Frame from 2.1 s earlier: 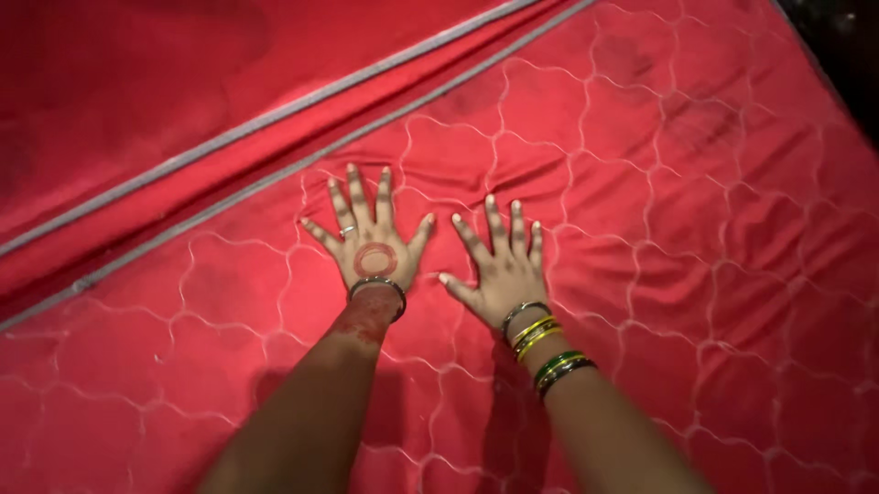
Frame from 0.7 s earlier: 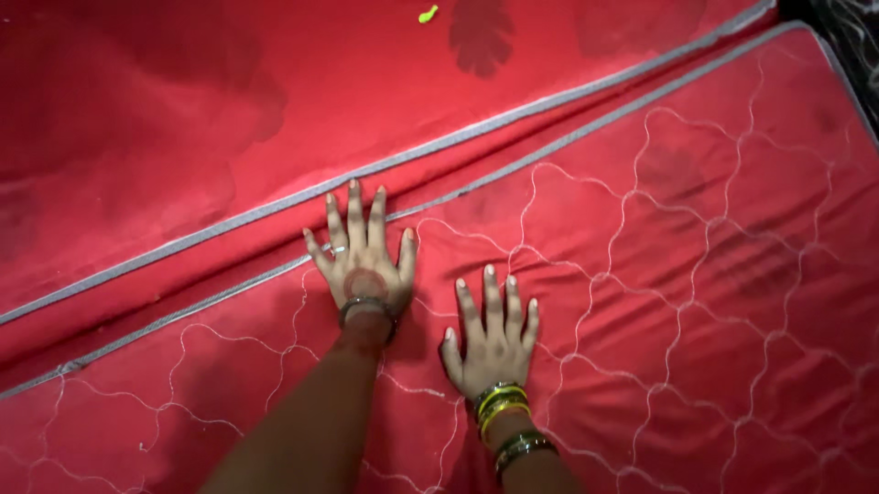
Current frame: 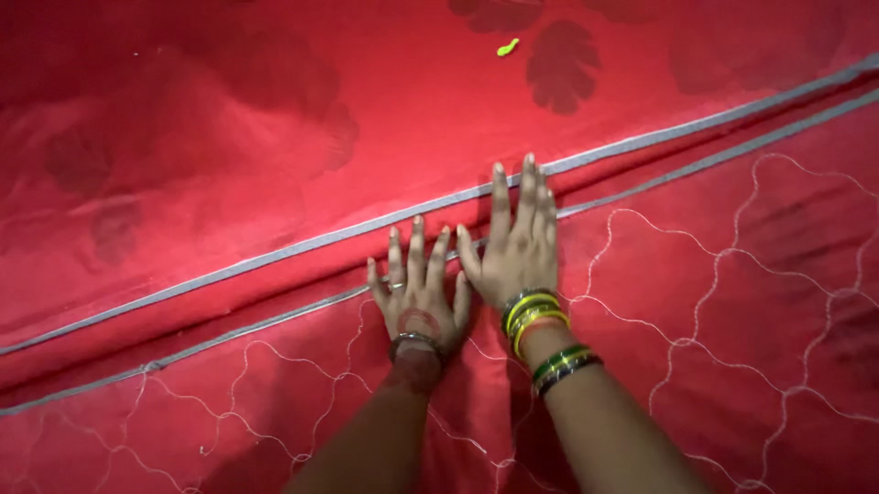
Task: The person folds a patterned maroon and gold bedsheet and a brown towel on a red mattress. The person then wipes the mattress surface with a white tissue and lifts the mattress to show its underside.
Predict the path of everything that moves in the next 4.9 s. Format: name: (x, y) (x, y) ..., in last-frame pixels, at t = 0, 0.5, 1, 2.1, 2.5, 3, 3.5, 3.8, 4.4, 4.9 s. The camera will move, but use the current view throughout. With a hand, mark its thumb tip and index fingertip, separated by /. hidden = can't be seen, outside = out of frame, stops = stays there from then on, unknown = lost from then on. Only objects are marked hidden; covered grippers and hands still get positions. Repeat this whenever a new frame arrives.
left hand: (464, 281)/(443, 228) (465, 264)/(447, 226) (453, 208)/(438, 164) (443, 198)/(427, 154) (438, 198)/(421, 151) (422, 199)/(405, 152) (411, 206)/(396, 161) (411, 202)/(396, 156) (408, 191)/(394, 145) (408, 193)/(395, 145)
right hand: (462, 229)/(503, 162) (464, 212)/(471, 159) (463, 192)/(477, 138) (450, 40)/outside (472, 67)/(462, 41) outside outside outside outside outside

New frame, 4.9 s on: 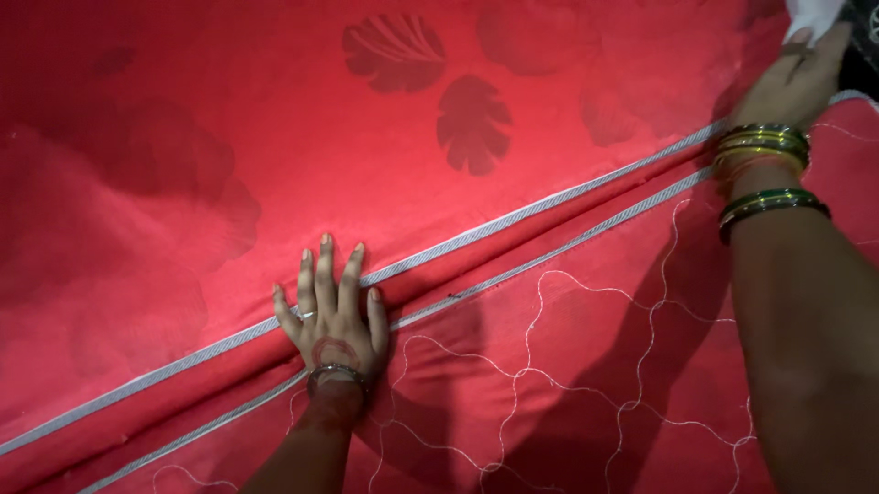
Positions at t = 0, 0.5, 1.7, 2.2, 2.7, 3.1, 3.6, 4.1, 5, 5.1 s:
white tissue: (813, 16) (672, 97) (495, 324) (486, 339) (489, 342) (489, 340) (493, 344) (499, 348) (463, 468) (462, 469)
left hand: (373, 291)/(357, 244) (374, 289)/(358, 246) (388, 296)/(370, 255) (389, 294)/(370, 254) (423, 413)/(388, 364) (431, 453)/(399, 401) (434, 456)/(404, 406) (431, 457)/(408, 408) (427, 452)/(409, 405) (427, 451)/(409, 404)
right hand: (807, 35)/(836, 10) (679, 124)/(675, 128) (483, 358)/(499, 365) (477, 372)/(486, 361) (478, 373)/(488, 363) (476, 375)/(488, 368) (478, 378)/(492, 372) (481, 380)/(494, 376) outside outside/(461, 488)

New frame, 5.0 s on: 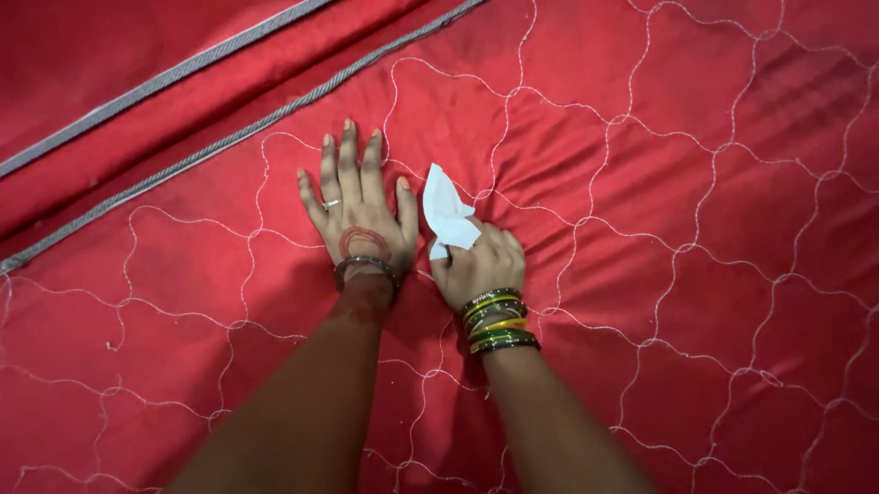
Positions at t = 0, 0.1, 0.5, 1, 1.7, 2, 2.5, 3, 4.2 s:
white tissue: (448, 211) (446, 212) (441, 208) (456, 209) (445, 200) (436, 143) (430, 246) (400, 199) (339, 94)
left hand: (402, 186)/(373, 134) (402, 185)/(372, 133) (398, 183)/(365, 134) (432, 256)/(403, 200) (434, 268)/(407, 212) (444, 269)/(416, 218) (411, 271)/(386, 219) (385, 290)/(363, 233) (309, 108)/(302, 56)
right hand: (441, 242)/(452, 237) (440, 242)/(449, 233) (436, 238)/(446, 232) (447, 239)/(455, 224) (440, 229)/(450, 220) (428, 181)/(442, 176) (427, 285)/(442, 278) (394, 234)/(408, 233) (330, 137)/(345, 129)

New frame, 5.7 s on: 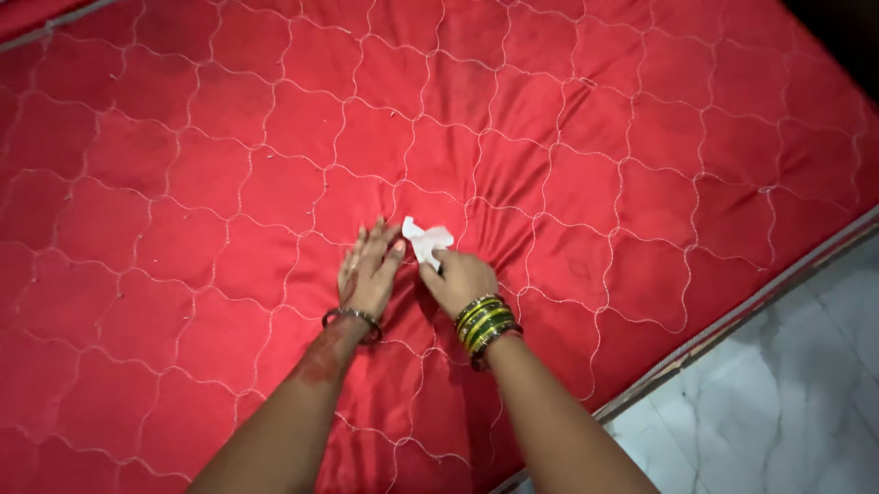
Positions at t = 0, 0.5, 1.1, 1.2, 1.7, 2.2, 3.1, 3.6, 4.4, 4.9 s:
white tissue: (426, 242) (468, 332) (642, 486) (699, 490) outside outside outside outside outside outside
left hand: (404, 247)/(396, 224) (439, 346)/(452, 321) outside/(635, 477) outside/(673, 486) outside outside outside outside outside outside
right hand: (425, 261)/(436, 251) (434, 378)/(466, 382) outside outside outside outside outside outside outside outside

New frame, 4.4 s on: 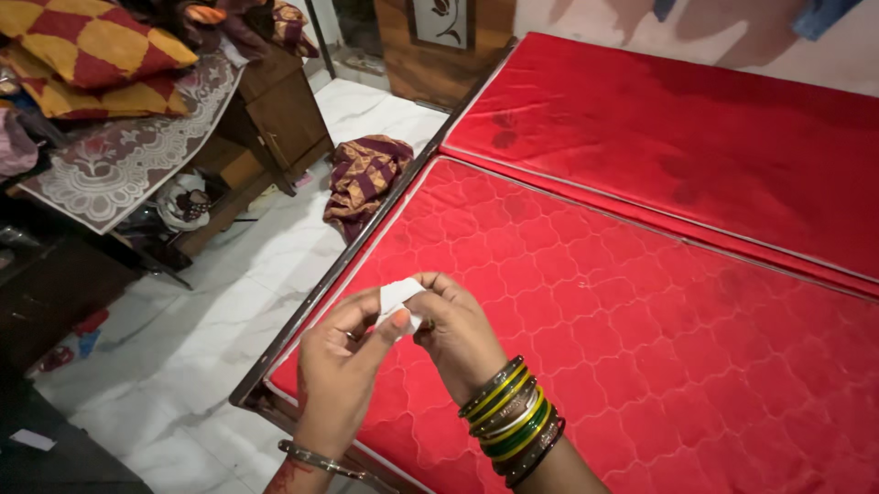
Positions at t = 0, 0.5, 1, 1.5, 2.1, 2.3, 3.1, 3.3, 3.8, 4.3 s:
small yellow-green plastic scrap: hidden (308, 301) (202, 237) (113, 184) (93, 145) (64, 131) outside (0, 44) (29, 43) (15, 37)
white tissue: (400, 299) (268, 272) (137, 251) (68, 175) (42, 130) (12, 114) outside outside outside (1, 40)
left hand: (403, 317)/(402, 295) (271, 281)/(270, 265) (131, 256)/(135, 240) (62, 186)/(62, 165) (33, 136)/(40, 129) (2, 118)/(11, 112) outside outside outside (6, 39)/(5, 35)
right hand: (413, 299)/(406, 283) (290, 279)/(281, 273) (154, 245)/(157, 240) (89, 166)/(91, 163) (75, 129)/(83, 127) (51, 114)/(56, 112) outside (1, 43)/outside (29, 41)/(28, 39) (26, 29)/(29, 29)

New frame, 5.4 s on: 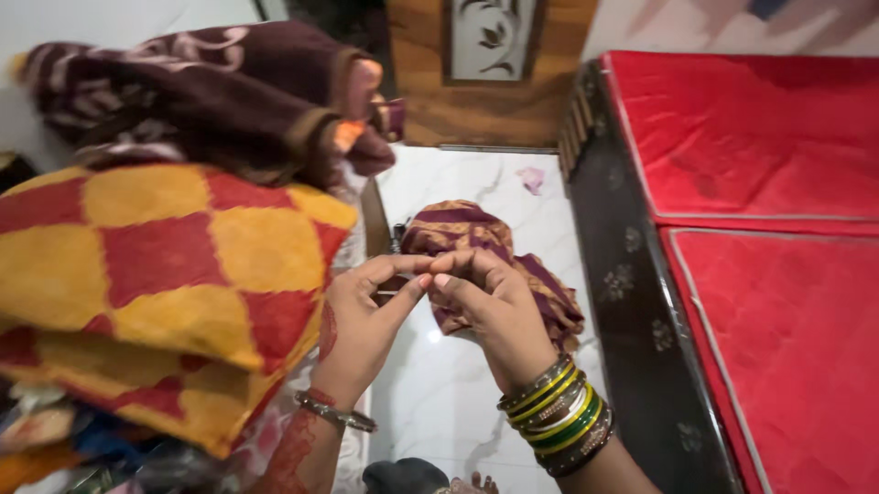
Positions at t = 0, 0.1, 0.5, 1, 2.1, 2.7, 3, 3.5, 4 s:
left hand: (427, 277)/(433, 260) (474, 264)/(480, 246) (619, 209)/(625, 196) (719, 103)/(729, 101) outside (866, 33)/(874, 35) outside outside outside
right hand: (441, 278)/(435, 273) (498, 262)/(490, 254) (645, 207)/(636, 198) (735, 111)/(728, 107) outside outside outside outside outside

